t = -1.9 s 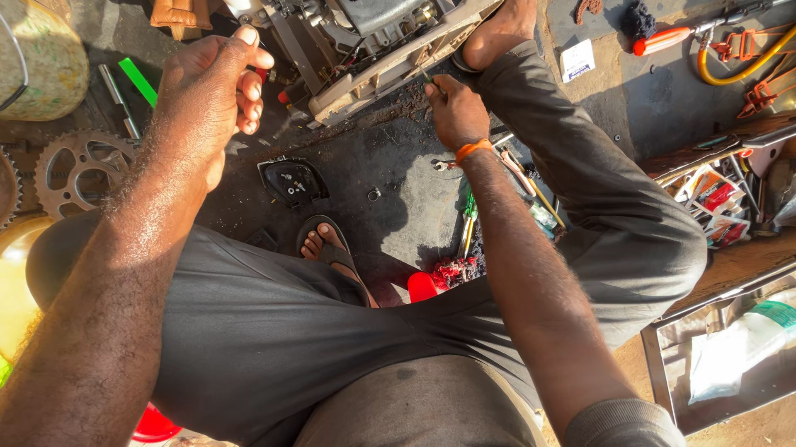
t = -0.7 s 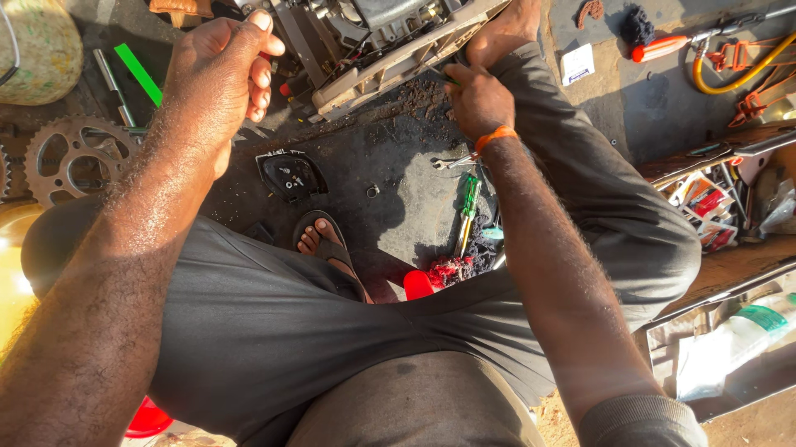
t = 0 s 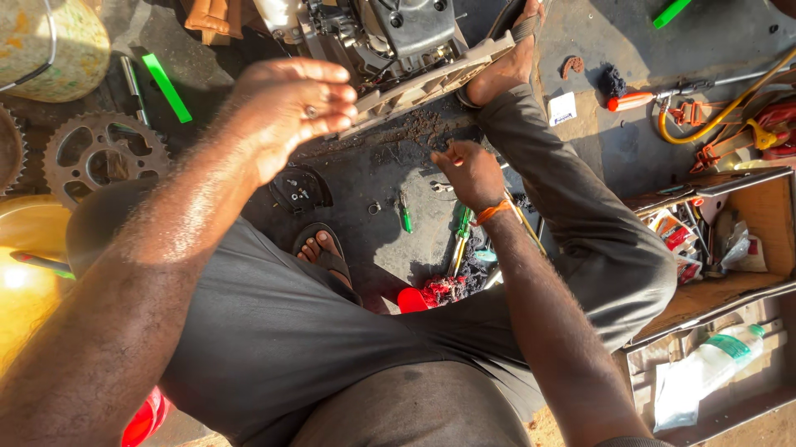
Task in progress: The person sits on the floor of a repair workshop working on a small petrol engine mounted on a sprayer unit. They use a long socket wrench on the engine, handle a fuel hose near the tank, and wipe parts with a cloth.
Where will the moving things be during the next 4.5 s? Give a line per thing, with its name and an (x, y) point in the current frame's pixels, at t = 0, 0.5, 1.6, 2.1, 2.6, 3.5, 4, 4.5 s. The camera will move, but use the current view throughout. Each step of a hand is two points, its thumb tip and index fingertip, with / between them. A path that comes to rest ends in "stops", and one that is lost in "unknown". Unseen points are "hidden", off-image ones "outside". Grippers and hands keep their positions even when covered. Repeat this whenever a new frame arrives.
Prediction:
small metal bolt with washer: (310, 112) (354, 170) (345, 143) (331, 118) (322, 118) stops
small metal bolt: hidden hidden (446, 113) (444, 81) stops
left hand: (330, 84)/(340, 79) (358, 144)/(376, 140) (369, 100)/(368, 119) (350, 60)/(358, 90) (337, 56)/(352, 90) stops
right hand: (431, 156)/(445, 161) (362, 162)/(367, 143) (443, 106)/(437, 104) (450, 70)/(446, 78) (450, 70)/(445, 78) (448, 68)/(445, 76) (447, 70)/(443, 76) (443, 71)/(439, 78)

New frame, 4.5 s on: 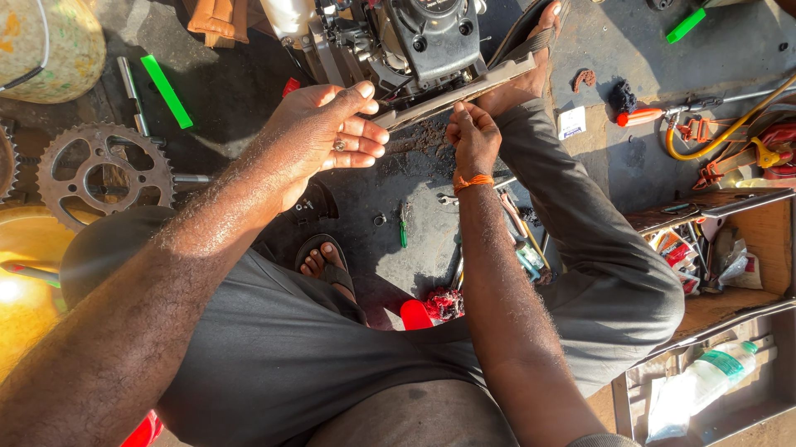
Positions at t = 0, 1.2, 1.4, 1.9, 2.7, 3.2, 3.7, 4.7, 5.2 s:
small metal bolt with washer: (338, 145) hidden hidden hidden (391, 190) (399, 127) stops
left hand: (364, 88)/(371, 113) (362, 147)/(376, 123) (372, 173)/(390, 143) (376, 177)/(390, 167) (390, 184)/(382, 189) (342, 60)/(312, 62) (349, 67)/(321, 66) (368, 94)/(341, 80) (368, 95)/(340, 81)
right hand: (462, 91)/(456, 98) (454, 121)/(450, 123) (390, 192)/(397, 169) (379, 205)/(387, 190) (393, 201)/(399, 184) (400, 119)/(398, 121) (402, 115)/(393, 122) (403, 119)/(395, 127) (397, 119)/(394, 126)

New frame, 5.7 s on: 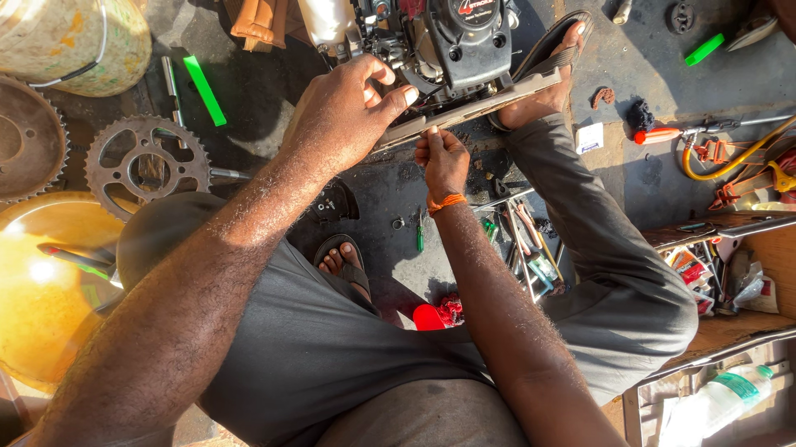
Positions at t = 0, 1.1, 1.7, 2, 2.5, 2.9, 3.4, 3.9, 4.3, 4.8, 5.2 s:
small metal bolt: hidden hidden hidden hidden hidden hidden hidden (515, 167) (453, 156) (438, 131) (436, 133)
left hand: (414, 96)/(386, 79) (406, 92)/(376, 77) outside/(224, 14) (170, 28)/(196, 38) (305, 207)/(298, 201) (309, 207)/(308, 201) (291, 113)/(291, 113) (507, 160)/(489, 181) (335, 11)/(341, 17) (267, 1)/(279, 13) (297, 11)/(314, 32)
right hand: (432, 118)/(420, 128) (429, 122)/(421, 130) (430, 120)/(421, 129) (469, 159)/(468, 155) (575, 248)/(634, 219) (564, 246)/(626, 219) (544, 233)/(542, 203) (517, 186)/(532, 167) (459, 149)/(454, 149) (439, 122)/(434, 123) (439, 127)/(434, 125)

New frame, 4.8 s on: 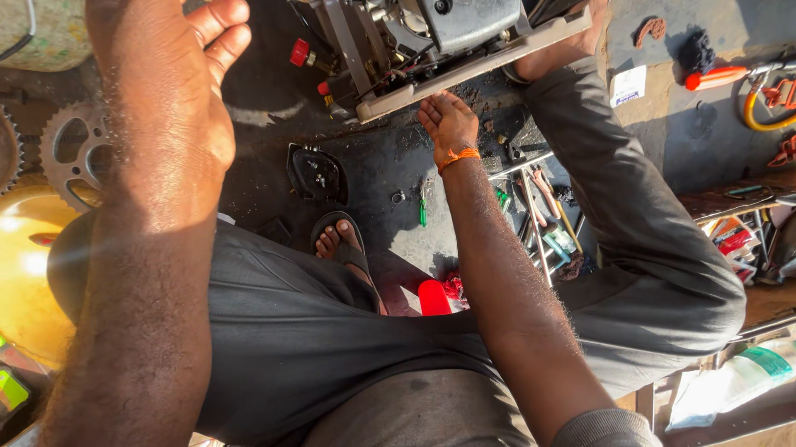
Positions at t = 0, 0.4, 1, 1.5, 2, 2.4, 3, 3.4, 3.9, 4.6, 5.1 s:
long T-handle socket wrench: (535, 221) (535, 221) (535, 221) (535, 221) (535, 221) (527, 185) (537, 203) (635, 267) (576, 263) (561, 227) (544, 206)
left hand: outside outside outside outside outside outside (240, 27)/(293, 53) (233, 244)/(183, 201) outside (736, 360)/(761, 300) (536, 157)/(539, 161)
right hand: (438, 82)/(433, 82) (439, 87)/(434, 85) (440, 83)/(426, 89) (442, 86)/(427, 96) (453, 101)/(446, 116) (524, 191)/(535, 182) (506, 167)/(524, 176) (745, 304)/(735, 257) (620, 297)/(608, 248) (568, 267)/(550, 264) (569, 296)/(561, 273)

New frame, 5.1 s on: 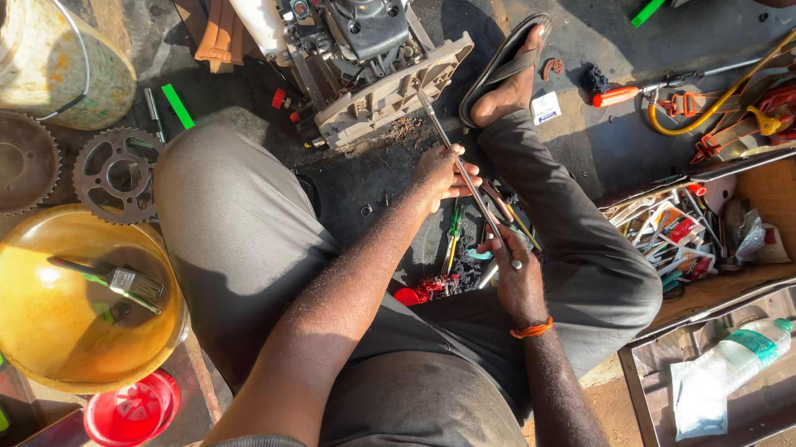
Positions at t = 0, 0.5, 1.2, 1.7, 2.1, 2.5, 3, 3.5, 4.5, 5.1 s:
long T-handle socket wrench: (463, 171) (457, 150) (455, 158) (457, 155) (457, 157) (453, 153) (452, 158) (450, 156) (450, 147) (449, 150)
left hand: (458, 143)/(466, 151) (450, 130)/(460, 136) (475, 171)/(480, 192) (476, 162)/(479, 183) (475, 158)/(480, 177) (469, 153)/(472, 174) (466, 152)/(470, 174) (463, 151)/(467, 174) (461, 141)/(471, 167) (466, 142)/(473, 166)
right hand: (495, 240)/(489, 227) (490, 225)/(496, 210) (539, 236)/(529, 204) (505, 260)/(501, 227) (524, 246)/(535, 217) (518, 254)/(499, 236) (504, 228)/(479, 240) (498, 236)/(473, 246) (481, 225)/(495, 204) (480, 218)/(474, 229)

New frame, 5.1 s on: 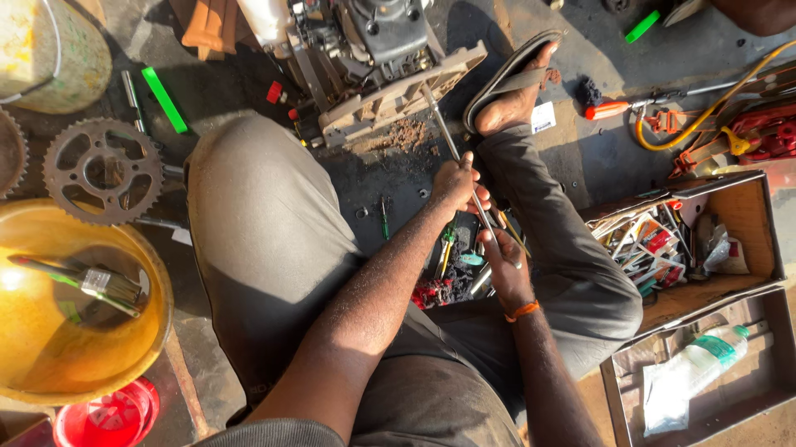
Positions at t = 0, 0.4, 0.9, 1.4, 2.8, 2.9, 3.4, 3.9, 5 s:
long T-handle socket wrench: (459, 164) (432, 198) (403, 197) (407, 183) (401, 185) (401, 183) (401, 181) stops
left hand: (471, 153)/(476, 178) (436, 169)/(444, 194) (403, 171)/(414, 195) (409, 149)/(413, 176) (401, 153)/(407, 177) (399, 153)/(407, 176) (398, 149)/(407, 172) (398, 145)/(408, 167) (395, 140)/(408, 163)
right hand: (484, 232)/(476, 241) (449, 275)/(456, 270) (427, 278)/(434, 272) (434, 252)/(441, 255) (421, 282)/(443, 253) (427, 268)/(438, 257) (444, 264)/(417, 277) (452, 272)/(463, 256) (459, 264)/(436, 272)

